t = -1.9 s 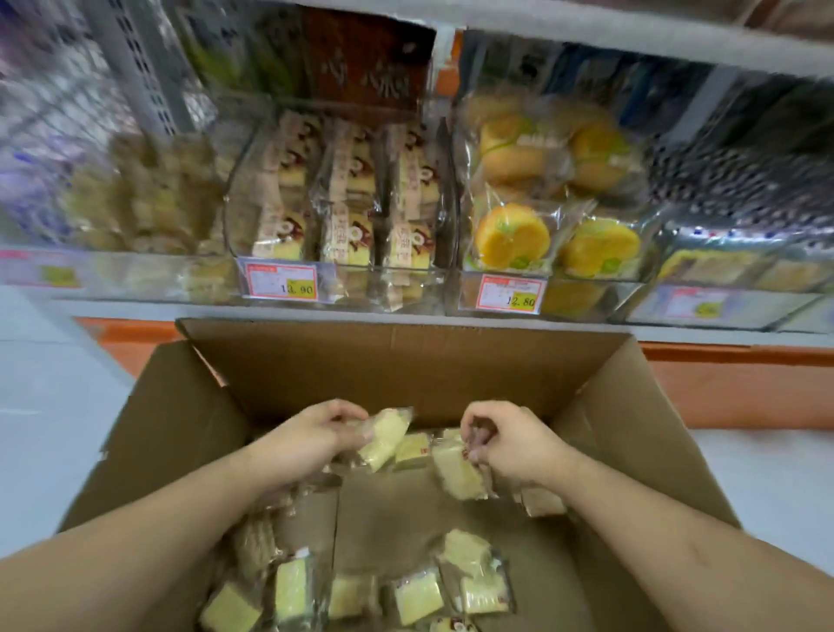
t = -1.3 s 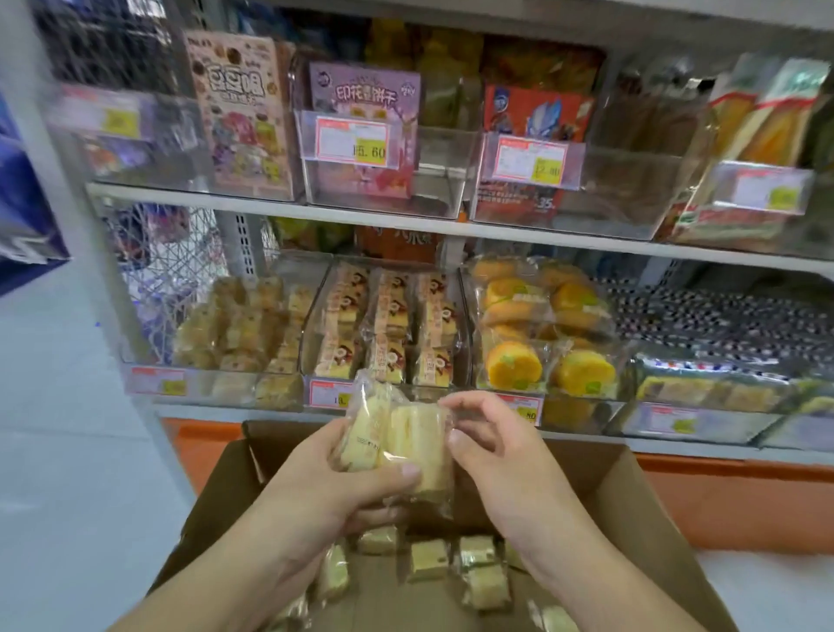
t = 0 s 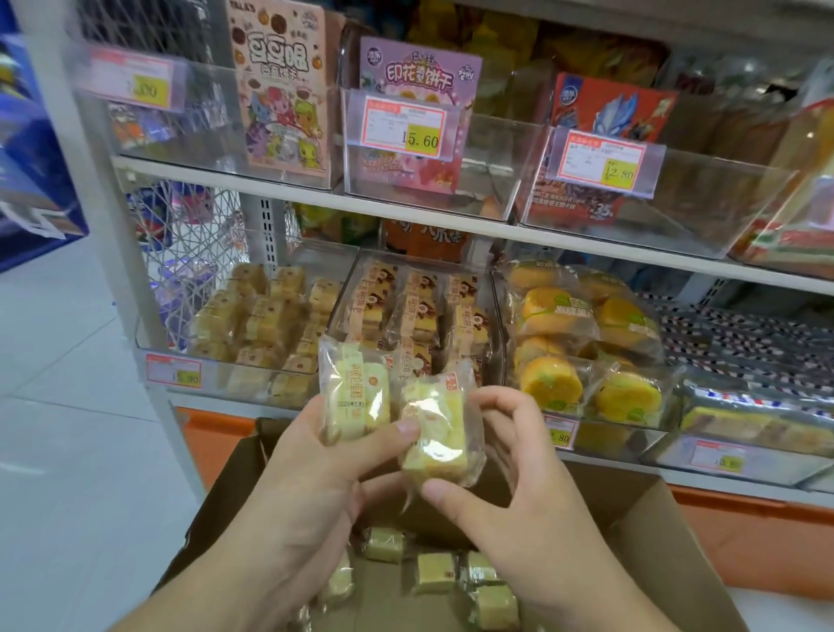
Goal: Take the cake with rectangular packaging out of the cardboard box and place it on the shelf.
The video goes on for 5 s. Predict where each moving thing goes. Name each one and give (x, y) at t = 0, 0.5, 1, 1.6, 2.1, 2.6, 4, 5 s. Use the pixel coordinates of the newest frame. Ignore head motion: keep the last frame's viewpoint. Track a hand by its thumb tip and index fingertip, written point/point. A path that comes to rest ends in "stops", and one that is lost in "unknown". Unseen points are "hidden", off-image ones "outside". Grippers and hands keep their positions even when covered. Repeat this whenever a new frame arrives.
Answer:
wrapped rectangular yellow cake: (354, 395) (362, 403) (264, 366) (200, 336) (191, 336) (191, 335) stops
wrapped rectangular yellow cake: (439, 427) (444, 449) (375, 423) (296, 293) (304, 325) stops
left hand: (412, 439)/(392, 389) (396, 448)/(374, 402) (263, 344)/(276, 352) (171, 306)/(172, 325) (163, 307)/(167, 322) (168, 318)/(171, 328) (129, 337)/(122, 301) (184, 360)/(181, 317)
right hand: (423, 494)/(463, 398) (419, 511)/(441, 410) (340, 488)/(367, 388) (284, 313)/(287, 257) (287, 339)/(305, 296) (258, 300)/(226, 267) (194, 333)/(199, 307) (224, 359)/(218, 326)

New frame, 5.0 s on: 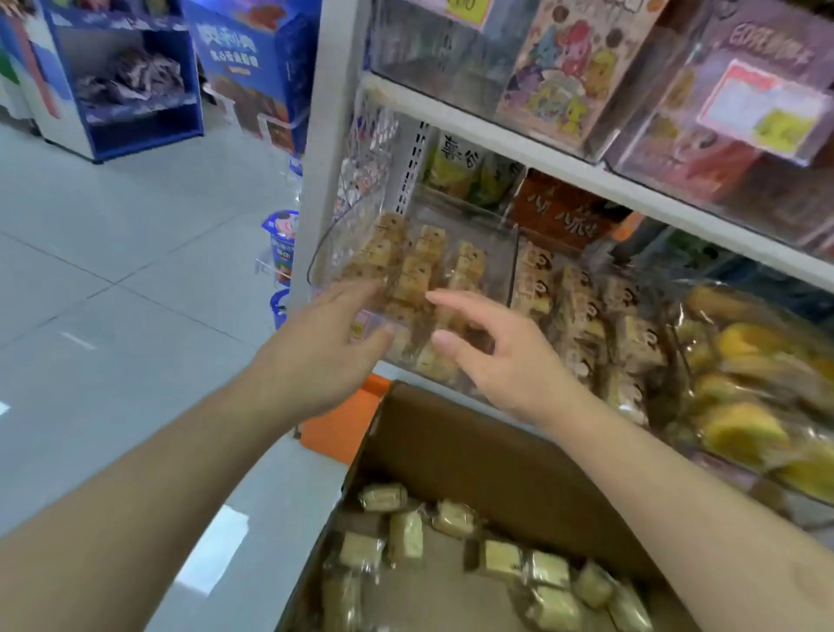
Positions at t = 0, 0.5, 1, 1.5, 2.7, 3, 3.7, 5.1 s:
wrapped rectangular yellow cake: hidden outside outside (488, 607) (672, 472) (653, 463) (449, 321) (342, 281)
wrapped rectangular yellow cake: hidden outside outside (565, 612) (739, 505) (730, 504) (567, 364) (406, 306)
left hand: (390, 319)/(381, 269) (499, 597)/(490, 528) outside (488, 619)/(481, 592) (699, 549)/(631, 455) (681, 539)/(626, 454) (456, 324)/(424, 305) (363, 274)/(328, 271)
right hand: (435, 330)/(425, 290) outside/(567, 615) outside (581, 628)/(554, 585) (708, 520)/(710, 472) (708, 521)/(702, 462) (529, 417)/(575, 323) (405, 318)/(400, 279)

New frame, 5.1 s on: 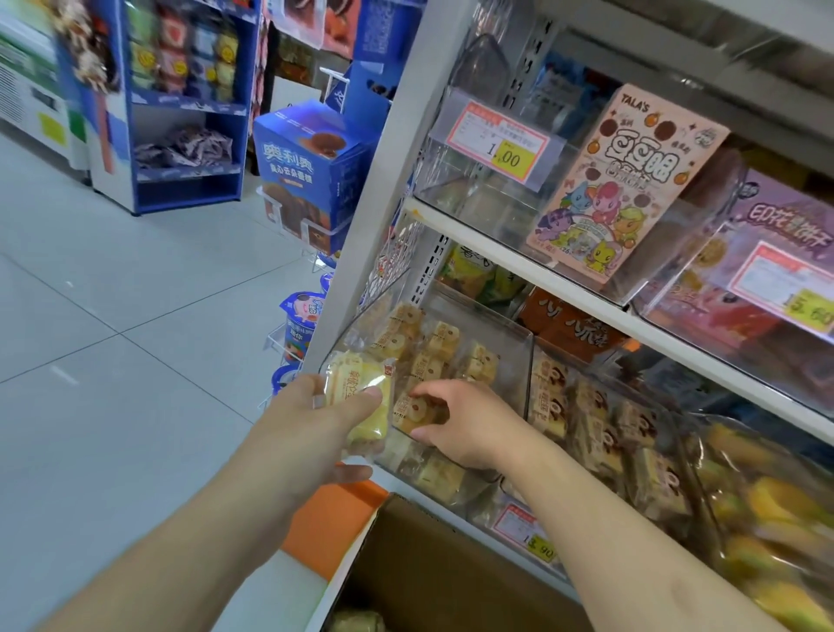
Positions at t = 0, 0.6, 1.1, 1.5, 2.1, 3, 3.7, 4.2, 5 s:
wrapped rectangular yellow cake: (358, 397) (385, 413) (475, 407) (481, 449) (474, 448) (478, 450) (474, 443) stops
left hand: (378, 386)/(342, 372) (395, 394)/(372, 385) (470, 397)/(468, 362) (482, 423)/(478, 399) (485, 428)/(479, 420) (487, 429)/(488, 391) (472, 402)/(459, 365) (489, 403)/(491, 366) (538, 550)/(532, 477)
right hand: (412, 425)/(411, 380) (439, 409)/(420, 352) (519, 416)/(515, 367) (518, 433)/(525, 381) (519, 436)/(530, 382) (520, 436)/(530, 383) (519, 434)/(529, 381) (521, 433)/(531, 381) (569, 522)/(574, 448)

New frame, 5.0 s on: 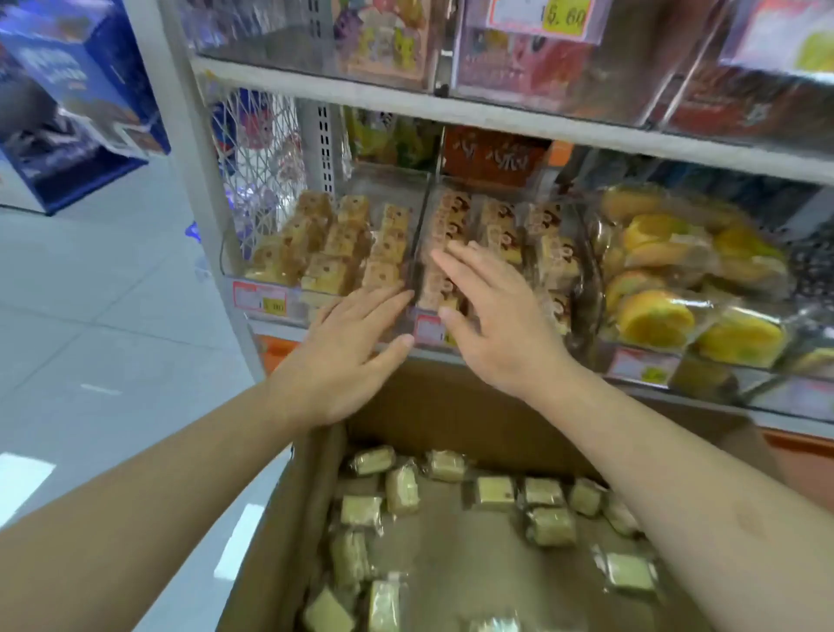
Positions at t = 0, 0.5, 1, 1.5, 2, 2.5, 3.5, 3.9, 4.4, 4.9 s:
wrapped rectangular yellow cake: (403, 487) (411, 490) (415, 492) (465, 484) (529, 414) (517, 385) (491, 367) (479, 364) (488, 403) (457, 406)
wrapped rectangular yellow cake: (551, 526) (551, 526) (548, 531) (541, 514) (644, 447) (631, 392) (616, 382) (622, 387) (617, 390) (574, 419)
left hand: (415, 331)/(414, 285) (472, 533)/(463, 471) (426, 514)/(420, 460) (487, 504)/(458, 441) (566, 453)/(522, 348) (549, 426)/(516, 369) (533, 409)/(505, 346) (515, 351)/(489, 349) (516, 381)/(501, 374) (555, 434)/(508, 390)
right hand: (443, 305)/(437, 247) (588, 553)/(575, 501) (539, 557)/(538, 514) (538, 531)/(540, 483) (659, 469)/(639, 380) (645, 399)/(609, 359) (654, 384)/(618, 364) (653, 398)/(630, 372) (632, 397)/(613, 394) (555, 434)/(584, 409)

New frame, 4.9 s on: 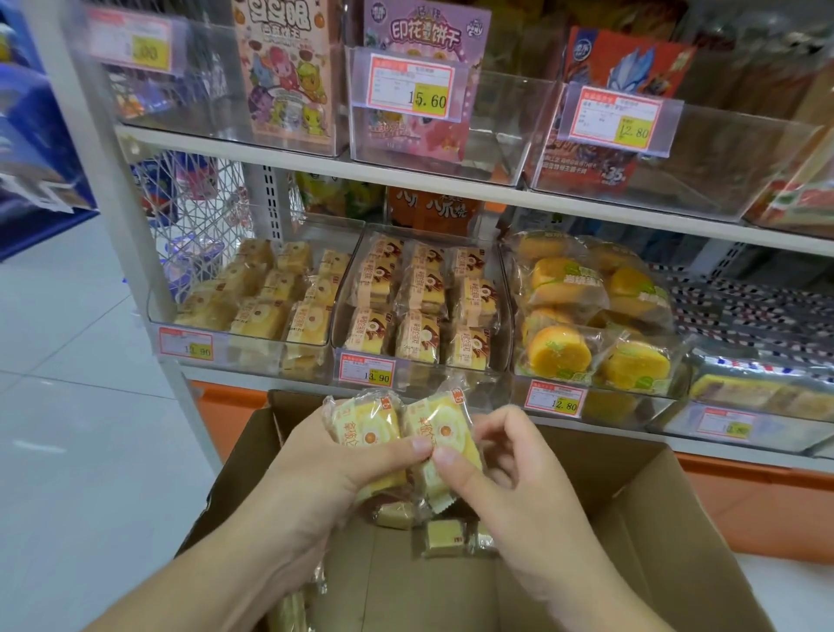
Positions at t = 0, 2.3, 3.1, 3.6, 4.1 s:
wrapped rectangular yellow cake: (366, 439) (241, 243) stops
wrapped rectangular yellow cake: (443, 443) (274, 242) (278, 249) stops
wrapped rectangular yellow cake: (322, 514) (322, 514) (322, 514) (322, 514) (338, 523)
right hand: (424, 459)/(458, 434) (239, 263)/(271, 213) (271, 250)/(274, 221) (285, 314)/(281, 271) (454, 559)/(457, 513)

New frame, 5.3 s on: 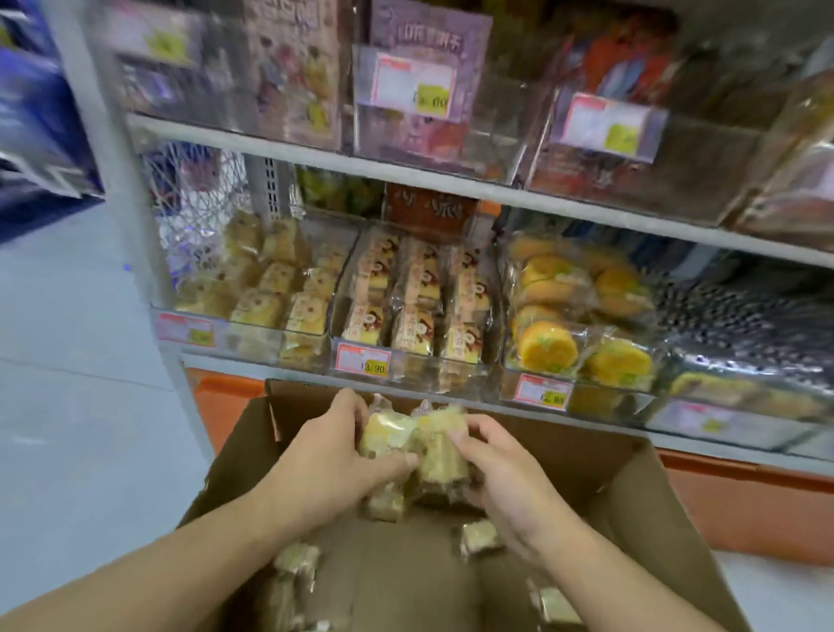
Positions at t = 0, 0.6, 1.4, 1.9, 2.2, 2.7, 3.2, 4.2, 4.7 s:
wrapped rectangular yellow cake: (387, 435) (377, 406) (362, 406) (368, 414) (369, 415) (337, 382) (244, 308) (196, 300) (196, 280)
wrapped rectangular yellow cake: (442, 450) (461, 407) (452, 406) (463, 418) (458, 411) (396, 390) (294, 321) (306, 239) (253, 220)
left hand: (418, 456)/(368, 432) (394, 454)/(373, 392) (372, 379)/(374, 376) (379, 422)/(376, 388) (382, 420)/(373, 387) (391, 412)/(362, 371) (289, 324)/(278, 310) (205, 295)/(203, 290) (204, 265)/(222, 286)
right hand: (449, 436)/(440, 429) (480, 413)/(464, 399) (471, 414)/(457, 389) (463, 438)/(468, 374) (476, 421)/(489, 388) (390, 427)/(405, 416) (285, 372)/(284, 292) (313, 249)/(299, 219) (218, 318)/(204, 261)

